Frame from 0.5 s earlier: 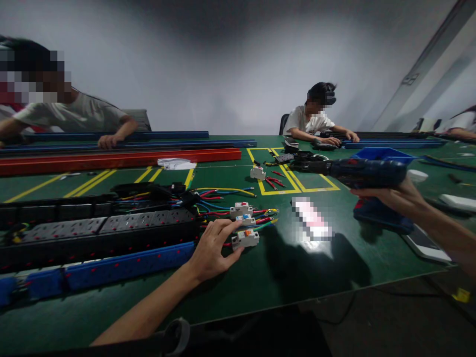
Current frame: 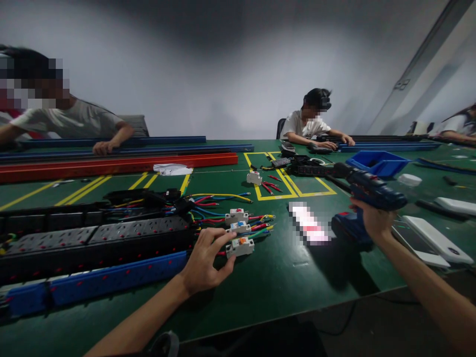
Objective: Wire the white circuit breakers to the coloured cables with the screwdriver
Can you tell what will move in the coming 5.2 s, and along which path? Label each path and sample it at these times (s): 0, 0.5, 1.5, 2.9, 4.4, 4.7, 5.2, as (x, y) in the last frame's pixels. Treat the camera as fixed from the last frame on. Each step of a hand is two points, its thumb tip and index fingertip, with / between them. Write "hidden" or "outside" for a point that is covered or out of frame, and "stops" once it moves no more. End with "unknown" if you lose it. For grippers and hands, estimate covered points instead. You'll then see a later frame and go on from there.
short red cable with lug: (268, 188) (268, 188) (272, 186) (268, 244) stops
left hand: (230, 255)/(236, 232) (243, 255)/(252, 242) (247, 239)/(251, 234) (257, 247)/(255, 237) (263, 247)/(262, 242) (263, 245)/(267, 236) (262, 245)/(269, 229)

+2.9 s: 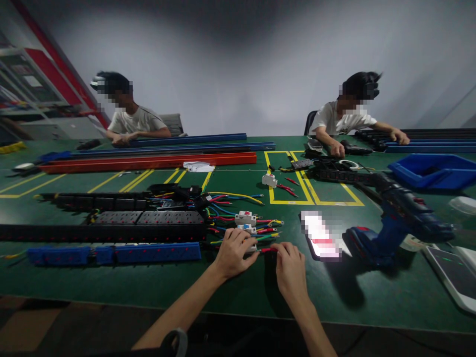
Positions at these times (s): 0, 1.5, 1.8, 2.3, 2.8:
left hand: (257, 251)/(257, 241) (263, 252)/(263, 247) (263, 251)/(268, 242) (262, 250)/(271, 236) (260, 253)/(266, 245)
right hand: (280, 251)/(271, 246) (285, 258)/(273, 237) (286, 257)/(274, 236) (283, 254)/(282, 237) (283, 256)/(280, 240)

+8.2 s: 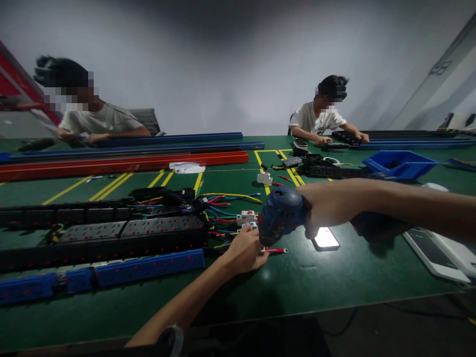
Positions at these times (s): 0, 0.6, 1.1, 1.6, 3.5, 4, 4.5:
left hand: (267, 251)/(265, 249) (267, 251)/(263, 250) (268, 251)/(264, 249) (268, 251)/(264, 248) (269, 251)/(272, 239) (269, 253)/(268, 251) (270, 253)/(269, 251)
right hand: (314, 232)/(303, 225) (313, 234)/(305, 227) (313, 235)/(298, 229) (317, 237)/(313, 229) unknown

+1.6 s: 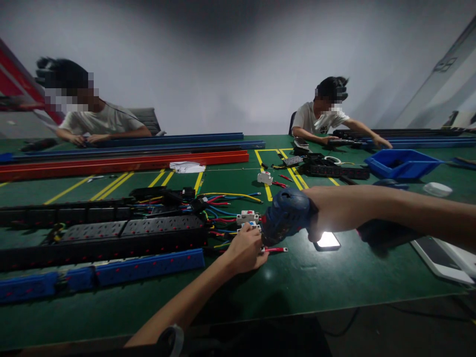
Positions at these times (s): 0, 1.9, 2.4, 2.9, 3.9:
blue cordless screwdriver: (294, 214) hidden hidden hidden (392, 210)
left hand: (268, 251)/(264, 248) (268, 251)/(272, 239) (268, 253)/(268, 251) (270, 253)/(269, 251) (269, 250)/(272, 245)

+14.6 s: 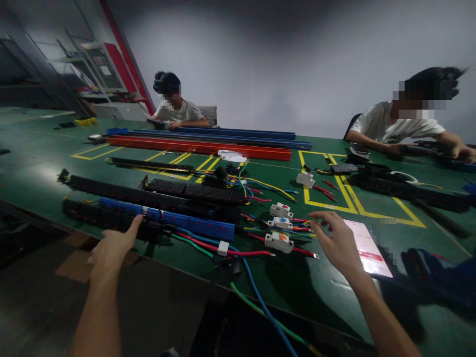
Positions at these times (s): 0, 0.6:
left hand: (145, 221)/(108, 235) (238, 196)/(240, 193)
right hand: (311, 221)/(308, 216) (306, 218)/(295, 211)

